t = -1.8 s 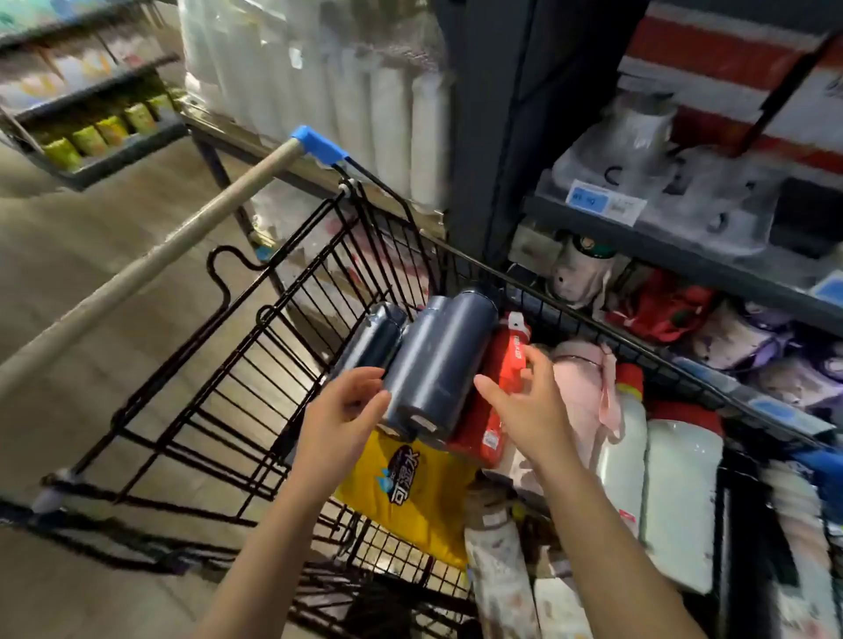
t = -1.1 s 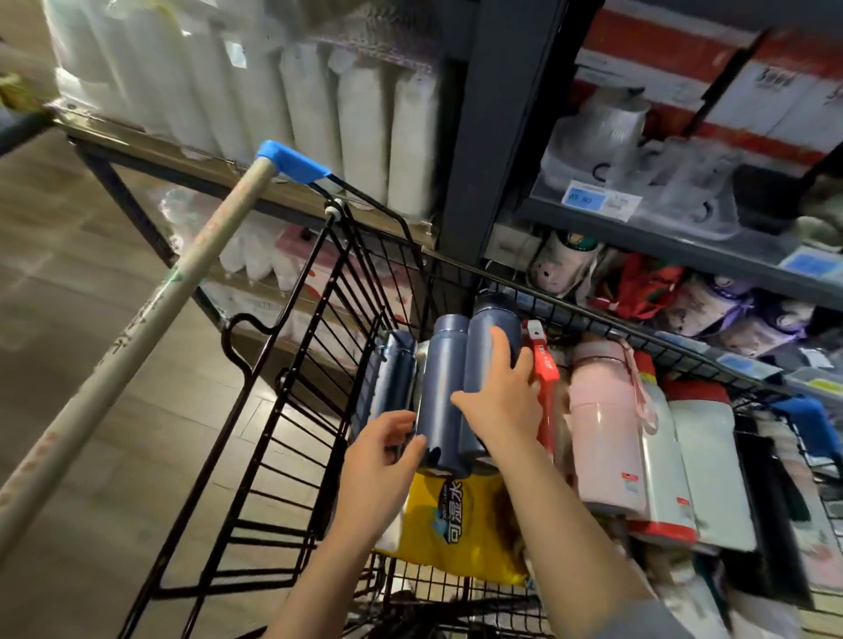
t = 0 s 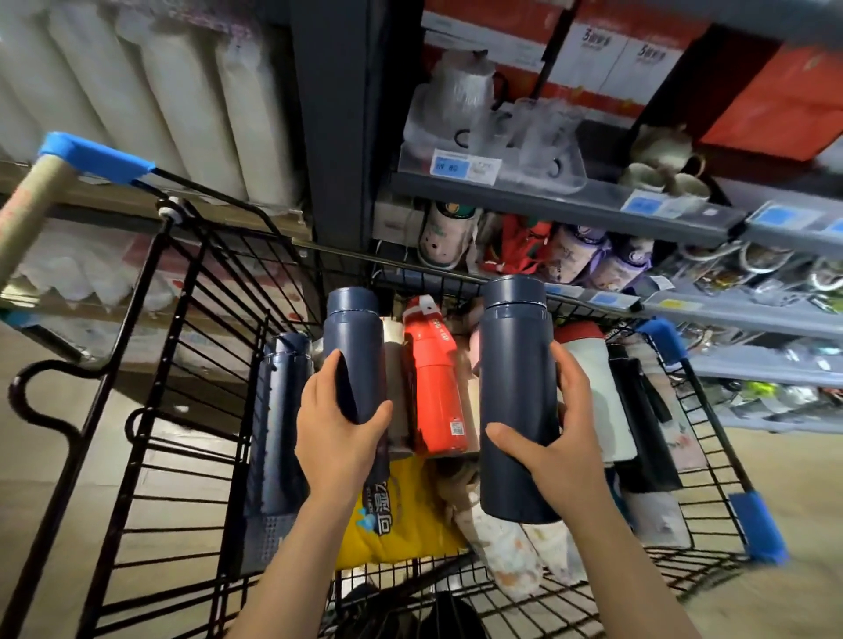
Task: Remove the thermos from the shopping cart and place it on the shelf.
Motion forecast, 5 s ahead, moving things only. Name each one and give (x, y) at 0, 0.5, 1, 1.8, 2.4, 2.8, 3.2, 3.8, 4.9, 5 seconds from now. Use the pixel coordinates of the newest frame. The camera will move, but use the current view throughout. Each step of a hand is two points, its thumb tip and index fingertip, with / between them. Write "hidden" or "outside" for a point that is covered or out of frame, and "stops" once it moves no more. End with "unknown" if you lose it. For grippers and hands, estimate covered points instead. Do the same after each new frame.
blue thermos: (518, 399) (671, 414) outside outside outside outside outside outside outside outside
blue thermos: (357, 382) (480, 379) outside outside hidden outside outside outside outside outside
left hand: (386, 398)/(332, 349) (520, 427)/(463, 352) outside outside unknown
right hand: (484, 429)/(549, 345) (619, 461)/(721, 352) outside outside unknown

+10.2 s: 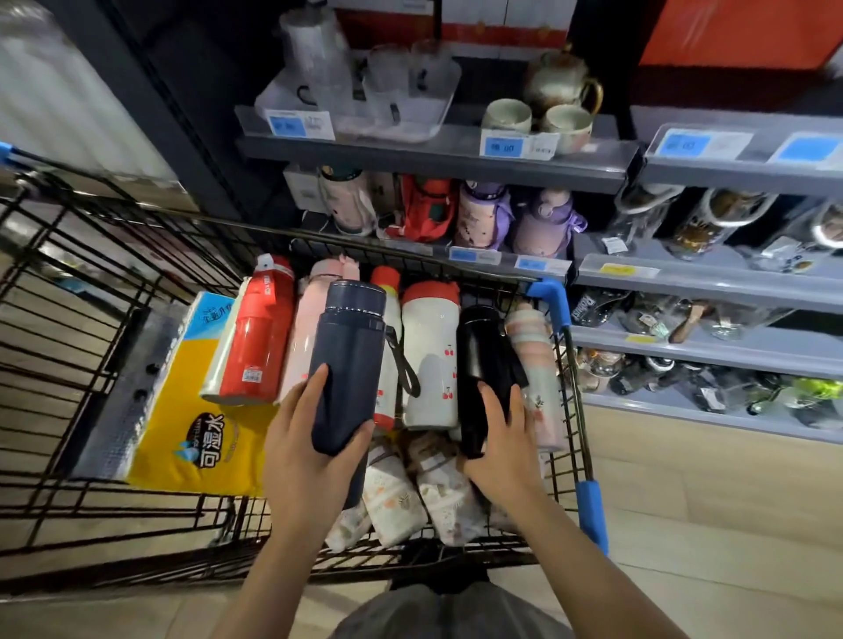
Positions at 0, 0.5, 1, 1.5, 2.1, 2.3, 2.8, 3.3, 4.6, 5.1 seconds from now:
blue thermos with wrist strap: (345, 389) (314, 390) (291, 405) (337, 368) (326, 374) (340, 374) (420, 353) outside hidden hidden
black thermos: (486, 382) (484, 382) (484, 382) (490, 377) (489, 382) (496, 392) (559, 378) outside hidden hidden
left hand: (369, 426)/(321, 367) (339, 429)/(284, 372) (319, 438)/(257, 388) (357, 405)/(308, 348) (345, 410)/(299, 352) (359, 409)/(316, 350) (443, 392)/(405, 324) outside unknown
right hand: (465, 456)/(483, 380) (462, 458)/(477, 390) (454, 448)/(481, 371) (463, 437)/(490, 363) (464, 433)/(494, 359) (467, 444)/(515, 367) (565, 453)/(589, 358) outside unknown

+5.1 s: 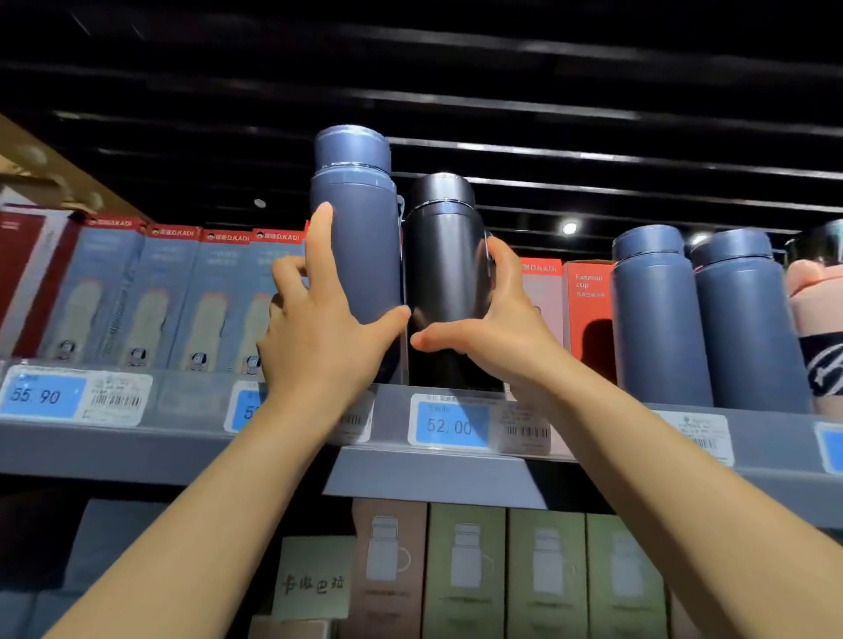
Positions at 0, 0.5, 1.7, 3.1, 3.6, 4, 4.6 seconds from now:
blue thermos with wrist strap: (356, 257) (358, 269) (621, 228) (537, 311) (549, 312) (540, 314) (540, 314)
black thermos: (450, 283) (470, 294) (488, 300) (471, 300) stops
left hand: (405, 309)/(322, 205) (405, 315)/(331, 213) (667, 332)/(665, 177) (511, 373)/(448, 245) (503, 379)/(449, 250) (497, 326)/(476, 278) outside
right hand: (409, 341)/(480, 231) (435, 349)/(504, 243) (596, 263)/(705, 152) (510, 355)/(578, 257) (541, 349)/(594, 260) (558, 370)/(576, 305) outside

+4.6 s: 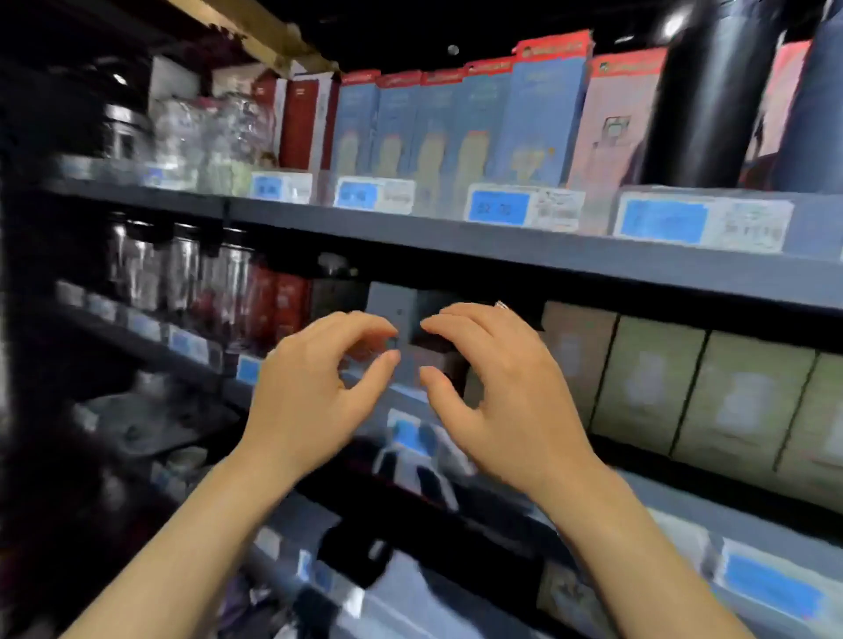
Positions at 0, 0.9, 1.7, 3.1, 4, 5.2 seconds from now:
left hand: (394, 353)/(398, 336) outside outside outside outside outside
right hand: (425, 368)/(420, 331) outside outside outside outside outside

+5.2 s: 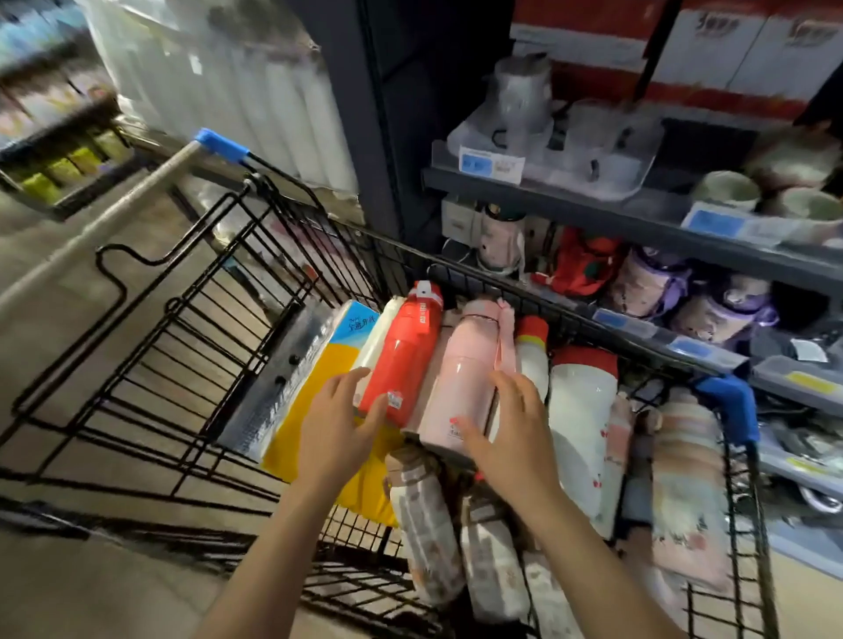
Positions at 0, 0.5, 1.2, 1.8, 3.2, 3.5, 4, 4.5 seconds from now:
red thermos: (403, 353) (410, 352) (410, 351) (410, 352) (293, 360) (278, 361) (278, 367) (272, 370)
pink thermos with strap: (468, 375) (468, 375) (468, 375) (467, 368) (399, 366) (384, 366) (378, 366) (375, 364)
left hand: (386, 390)/(369, 363) (426, 354)/(392, 314) (429, 354)/(396, 310) (432, 361)/(397, 311) (306, 371)/(279, 315) (284, 370)/(264, 318) (293, 376)/(263, 322) (281, 386)/(257, 324)
right hand: (459, 415)/(488, 370) (430, 372)/(463, 333) (446, 383)/(502, 357) (430, 378)/(480, 339) (366, 381)/(410, 328) (354, 382)/(392, 330) (351, 377)/(389, 333) (352, 378)/(403, 327)

